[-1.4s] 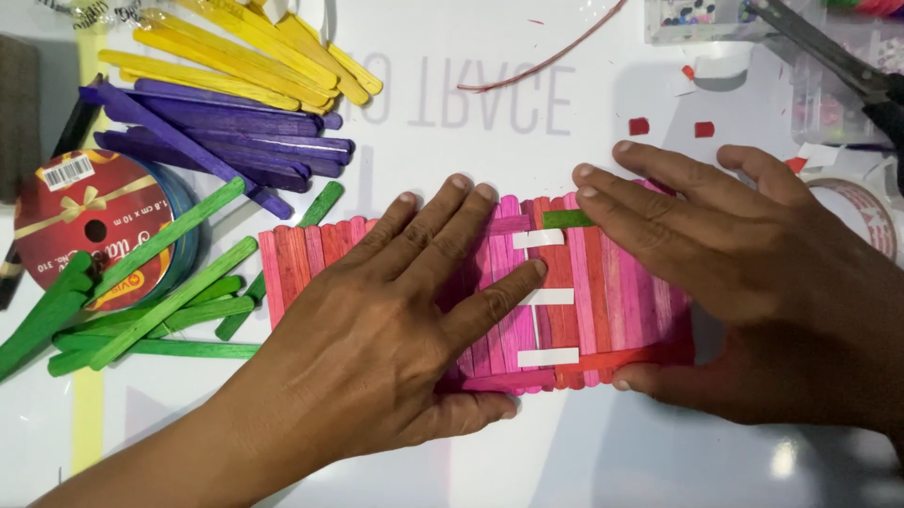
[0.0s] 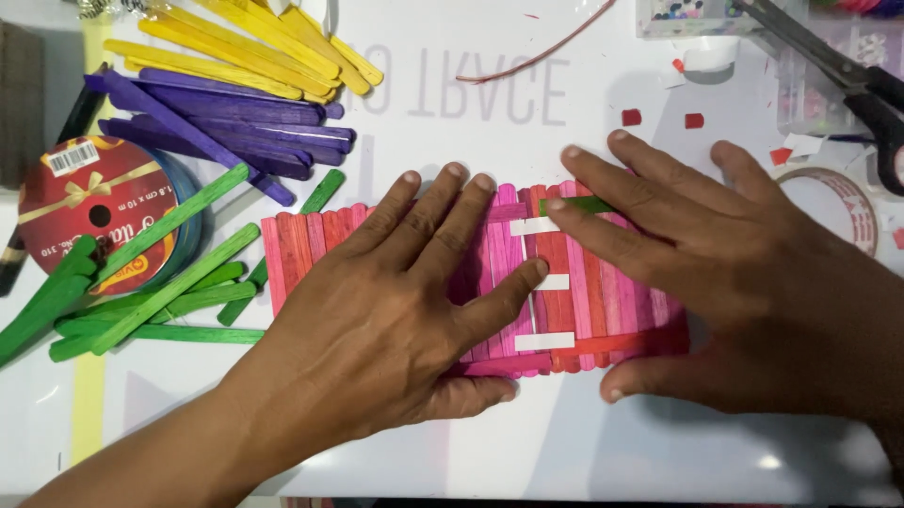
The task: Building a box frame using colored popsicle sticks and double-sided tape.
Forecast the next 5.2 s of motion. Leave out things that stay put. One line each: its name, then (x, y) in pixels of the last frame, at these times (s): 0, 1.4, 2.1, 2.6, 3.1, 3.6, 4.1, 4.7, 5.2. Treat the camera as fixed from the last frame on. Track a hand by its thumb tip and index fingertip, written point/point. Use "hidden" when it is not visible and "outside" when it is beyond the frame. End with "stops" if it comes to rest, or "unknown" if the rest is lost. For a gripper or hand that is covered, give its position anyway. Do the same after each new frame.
left hand: (516, 390)/(537, 266) (523, 393)/(538, 265) (528, 391)/(537, 266) (529, 386)/(537, 267) (539, 429)/(536, 220) (545, 420)/(537, 220) (536, 477)/(534, 278) (535, 448)/(532, 285) (538, 409)/(560, 311)
right hand: (604, 403)/(562, 218) (590, 380)/(554, 229) (576, 368)/(519, 227) (597, 317)/(579, 231) (602, 243)/(573, 226) (582, 221)/(577, 224) (579, 279)/(567, 291) (588, 266)/(581, 284) (595, 347)/(602, 298)

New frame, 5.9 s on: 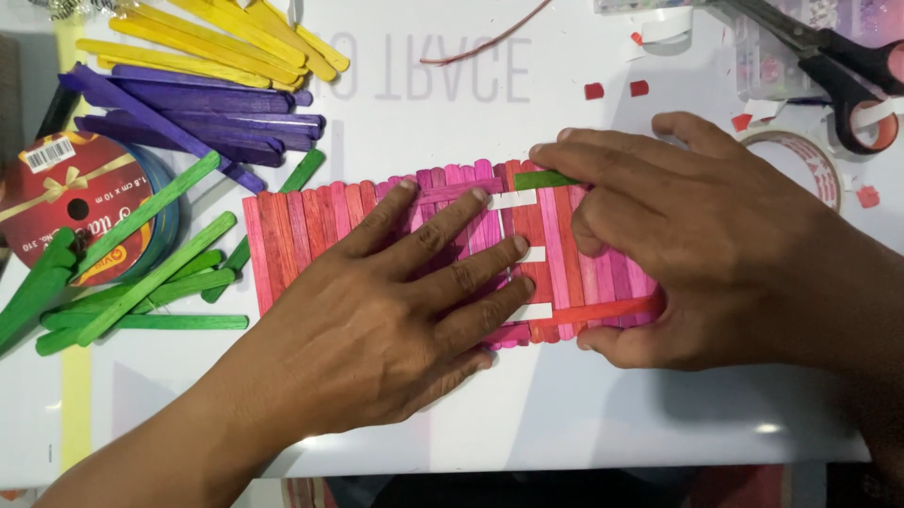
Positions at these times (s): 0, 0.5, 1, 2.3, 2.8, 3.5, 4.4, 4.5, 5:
left hand: (495, 353)/(522, 283) (503, 339)/(519, 279) (502, 335)/(519, 290) (500, 339)/(516, 300) (497, 335)/(511, 294) (491, 336)/(516, 299) (476, 315)/(512, 288) (467, 314)/(506, 282) (477, 327)/(525, 291)
right hand: (589, 332)/(617, 244) (589, 359)/(600, 238) (588, 322)/(608, 237) (588, 329)/(626, 236) (549, 301)/(557, 311) (532, 295)/(528, 281) (515, 304)/(481, 295) (506, 307)/(441, 270) (586, 310)/(610, 299)

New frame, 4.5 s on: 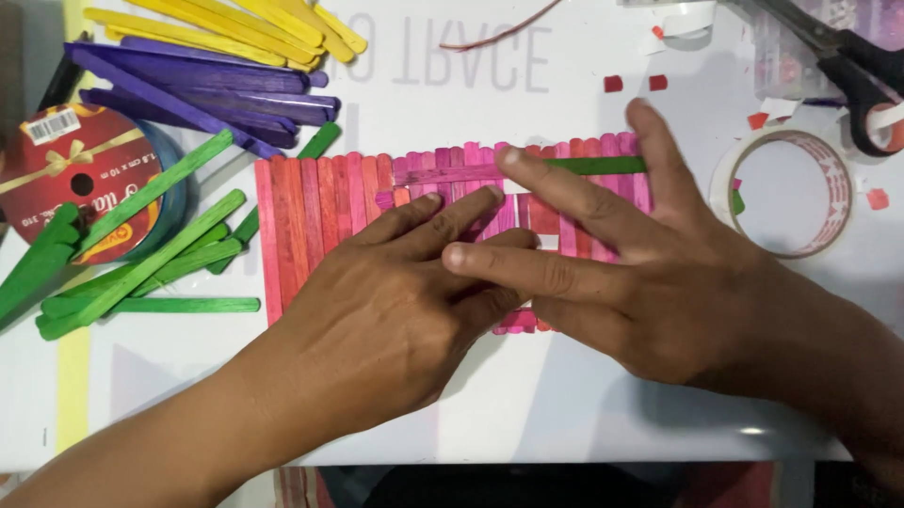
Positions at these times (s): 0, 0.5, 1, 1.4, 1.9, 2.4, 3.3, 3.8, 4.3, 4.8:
pink and red popsicle stick frame: (458, 240) (465, 241) (469, 233) (469, 232) (466, 139) (485, 164) (463, 164) (468, 158) (455, 180) (477, 178)
left hand: (484, 300)/(525, 269) (494, 313)/(544, 278) (443, 343)/(354, 157) (401, 274)/(307, 152) (339, 248)/(379, 50) (381, 170)/(548, 33) (305, 109)/(543, 53) (327, 145)/(536, 89) (462, 408)/(534, 57) (510, 405)/(538, 73)
right hand: (524, 294)/(463, 252) (605, 299)/(628, 289) (627, 302)/(634, 101) (700, 174)/(738, 74) (646, 139)/(683, 82) (598, 141)/(654, 174) (624, 174)/(625, 124) (588, 188)/(631, 209) (591, 203)/(623, 197) (583, 199)/(611, 188)

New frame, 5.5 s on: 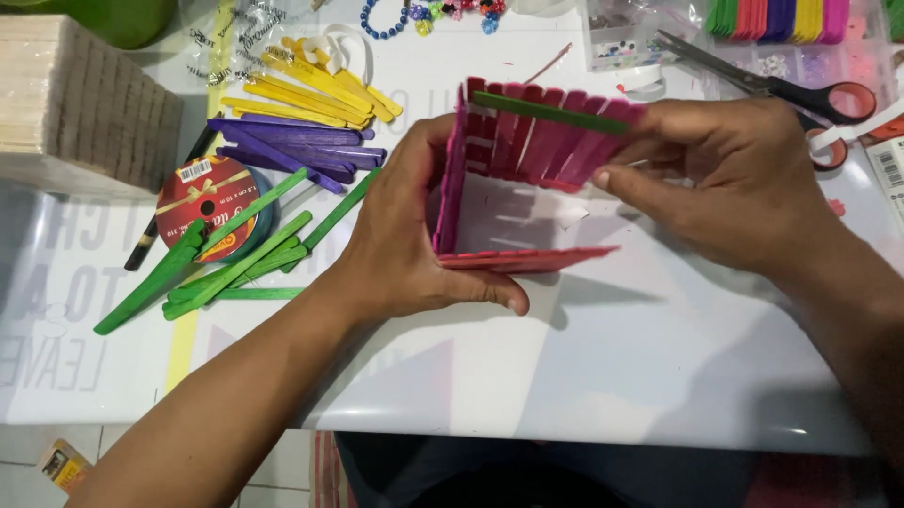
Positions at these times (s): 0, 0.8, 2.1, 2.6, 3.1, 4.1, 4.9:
pink and red popsicle stick frame: (452, 181) (453, 172) (453, 161) stops
left hand: (518, 313)/(481, 128) (506, 308)/(476, 118) (486, 285)/(476, 132) (478, 294)/(463, 119) (478, 299)/(470, 121) (441, 297)/(477, 114) (465, 312)/(464, 106)
right hand: (595, 183)/(588, 139) (584, 184)/(578, 150) (637, 144)/(631, 93) (635, 127)/(640, 92) (638, 130)/(638, 90) (644, 130)/(637, 86) (649, 126)/(641, 86)

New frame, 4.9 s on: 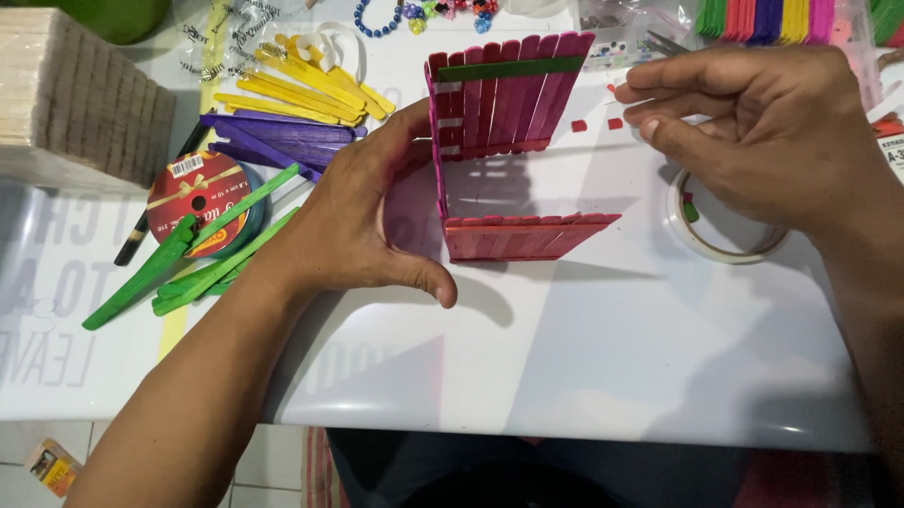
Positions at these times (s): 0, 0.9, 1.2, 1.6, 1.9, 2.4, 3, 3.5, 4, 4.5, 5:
pink and red popsicle stick frame: (441, 158) (437, 159) (435, 158) (421, 150) (423, 148) (419, 152) (418, 152) (414, 160) (422, 161) (432, 177) (436, 181)
left hand: (455, 305)/(455, 102) (467, 286)/(459, 113) (460, 276)/(459, 119) (452, 279)/(445, 114) (467, 285)/(396, 35) (472, 271)/(381, 34) (469, 293)/(377, 29) (270, 231)/outside (449, 281)/(435, 93) (446, 273)/(449, 112) (442, 272)/(437, 113)
right hand: (638, 123)/(631, 84) (638, 127)/(631, 85) (636, 126)/(631, 85) (640, 132)/(634, 84) (638, 134)/(630, 85) (627, 131)/(623, 93) (650, 112)/(646, 69) (669, 92)/(672, 43) (671, 100)/(673, 51) (667, 110)/(658, 49) (649, 131)/(634, 79)

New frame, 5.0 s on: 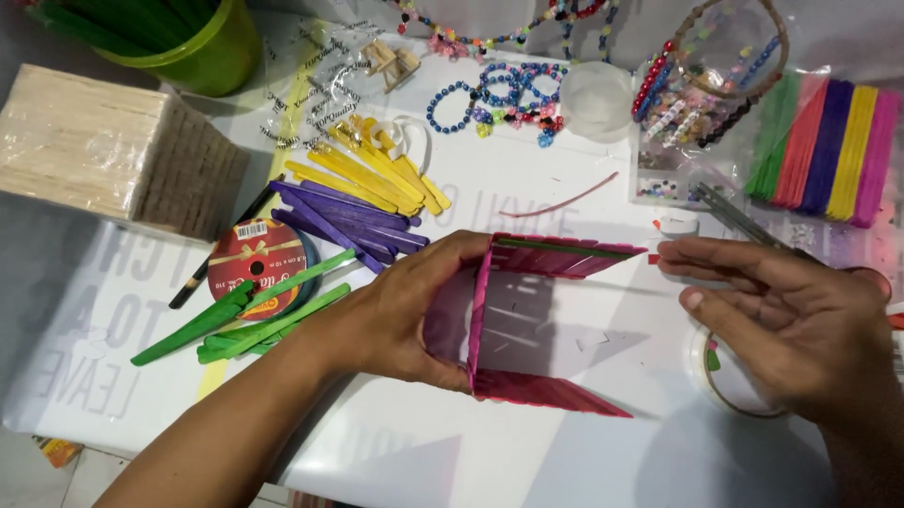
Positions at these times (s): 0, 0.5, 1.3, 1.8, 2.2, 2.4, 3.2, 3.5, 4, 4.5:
pink and red popsicle stick frame: (480, 310) (475, 310) (475, 310) (475, 310) (475, 310) (475, 310) (454, 295) (513, 300) (484, 336) (468, 367)
left hand: (470, 390)/(492, 244) (462, 426)/(493, 212) (430, 380)/(469, 174) (419, 422)/(471, 196) (451, 439)/(474, 200) (463, 427)/(490, 215) (432, 452)/(502, 350) (372, 341)/(477, 240) (410, 254)/(447, 249) (435, 279)/(444, 261)
right hand: (686, 301)/(679, 246) (725, 274)/(722, 223) outside (811, 185)/(797, 189) (767, 186)/(760, 182) (747, 192)/(746, 196) (613, 367)/(608, 285) (639, 314)/(710, 357) (617, 296)/(617, 282) (586, 281)/(606, 247)

